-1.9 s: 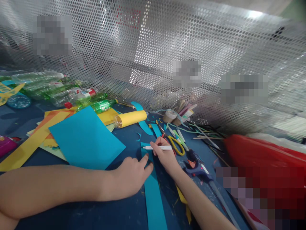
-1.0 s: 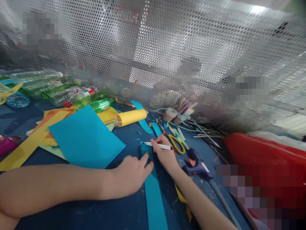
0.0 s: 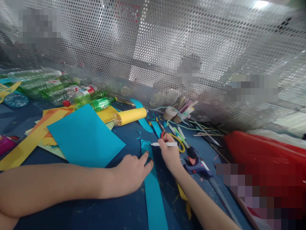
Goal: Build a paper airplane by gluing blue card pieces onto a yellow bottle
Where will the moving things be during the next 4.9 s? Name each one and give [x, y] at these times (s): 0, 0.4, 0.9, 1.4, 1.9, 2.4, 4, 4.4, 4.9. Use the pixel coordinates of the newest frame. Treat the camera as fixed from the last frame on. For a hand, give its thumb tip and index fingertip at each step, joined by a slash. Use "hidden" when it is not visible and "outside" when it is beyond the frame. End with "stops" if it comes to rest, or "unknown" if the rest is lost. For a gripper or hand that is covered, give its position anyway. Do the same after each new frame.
long blue card strip: [153, 187] [153, 187] [153, 188] [153, 188] [153, 188] [157, 190] [161, 172] [157, 188] [152, 187]
white marker pen: [164, 144] [166, 144] [169, 143] [163, 144] [160, 144] [165, 142] [174, 142] [168, 138] [165, 144]
left hand: [141, 177]/[152, 161] [141, 176]/[152, 161] [141, 176]/[152, 161] [142, 176]/[152, 160] [142, 175]/[152, 160] [144, 176]/[162, 169] [153, 174]/[155, 173] [138, 179]/[147, 177] [139, 165]/[151, 161]
right hand: [160, 139]/[165, 143] [160, 139]/[167, 145] [162, 137]/[167, 143] [156, 137]/[161, 144] [153, 138]/[160, 145] [159, 135]/[163, 143] [168, 132]/[166, 134] [163, 132]/[164, 134] [155, 137]/[158, 143]

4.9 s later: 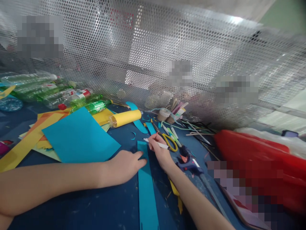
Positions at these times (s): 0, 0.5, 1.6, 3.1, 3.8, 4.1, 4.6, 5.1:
white marker pen: [157, 144] [153, 145] [155, 145] [161, 143] [153, 145] [152, 145] [154, 145] [166, 143]
right hand: [149, 137]/[151, 143] [145, 139]/[151, 145] [147, 138]/[152, 144] [156, 135]/[159, 142] [146, 139]/[151, 145] [145, 140]/[151, 145] [147, 139]/[152, 145] [162, 133]/[163, 142]

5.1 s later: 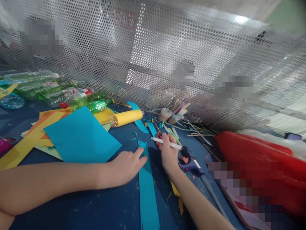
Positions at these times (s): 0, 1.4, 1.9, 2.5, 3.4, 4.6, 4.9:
long blue card strip: [147, 185] [147, 184] [147, 184] [147, 184] [145, 184] [133, 158] [135, 158]
white marker pen: [167, 143] [152, 140] [153, 140] [154, 138] hidden hidden hidden
red and yellow handled scissors: [160, 136] [160, 136] [160, 136] [160, 136] [161, 136] [157, 136] [151, 137]
left hand: [137, 163]/[142, 160] [139, 141]/[141, 139] [142, 143]/[142, 140] [143, 141]/[144, 136] [146, 161]/[141, 138] [142, 128]/[144, 125] [141, 120]/[143, 123]
right hand: [163, 133]/[164, 142] [157, 133]/[153, 139] [156, 132]/[159, 140] [159, 129]/[158, 136] [162, 141]/[166, 142] [156, 128]/[152, 140] [148, 133]/[144, 145]

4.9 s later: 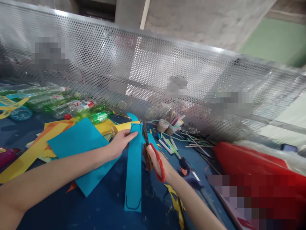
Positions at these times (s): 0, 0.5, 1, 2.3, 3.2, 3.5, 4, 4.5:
long blue card strip: [134, 167] [133, 170] [132, 170] [134, 169] [136, 170] [132, 168] [125, 165] [118, 160]
right hand: [147, 144]/[144, 156] [144, 147]/[147, 161] [144, 148]/[148, 159] [144, 147]/[149, 159] [144, 147]/[149, 161] [145, 146]/[149, 160] [146, 145]/[150, 159] [148, 145]/[154, 158]

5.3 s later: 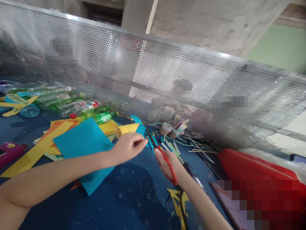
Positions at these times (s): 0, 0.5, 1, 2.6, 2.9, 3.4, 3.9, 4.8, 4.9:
long blue card strip: [136, 131] [133, 126] [126, 124] [127, 129] [127, 127] [127, 126] [127, 123] [127, 117] [127, 117]
red and yellow handled scissors: [157, 148] [161, 146] [152, 150] hidden [153, 148] [153, 148] [152, 150] stops
left hand: [147, 141]/[144, 147] [145, 137]/[143, 136] [138, 126]/[138, 138] [141, 132]/[138, 146] [141, 131]/[137, 145] [139, 130]/[136, 143] [137, 127]/[135, 137] [134, 118]/[133, 125] [134, 118]/[132, 125]
right hand: [153, 148]/[160, 162] [161, 145]/[158, 161] [152, 150]/[149, 166] unknown

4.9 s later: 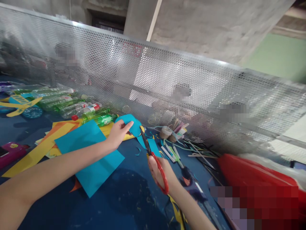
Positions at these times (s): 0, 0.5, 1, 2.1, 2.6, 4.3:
long blue card strip: [128, 120] [131, 123] [133, 125] [141, 136] [139, 137] [138, 166]
red and yellow handled scissors: [150, 153] [148, 154] [150, 154] [163, 146] [169, 145] [155, 151]
left hand: [134, 121]/[133, 128] [137, 125]/[134, 133] [138, 128]/[133, 136] [147, 144]/[147, 145] [139, 130]/[139, 128] [147, 135]/[148, 143]
right hand: [148, 154]/[152, 169] [146, 156]/[145, 174] [148, 155]/[145, 171] [147, 152]/[155, 156] [155, 153]/[161, 153] [158, 151]/[145, 161]

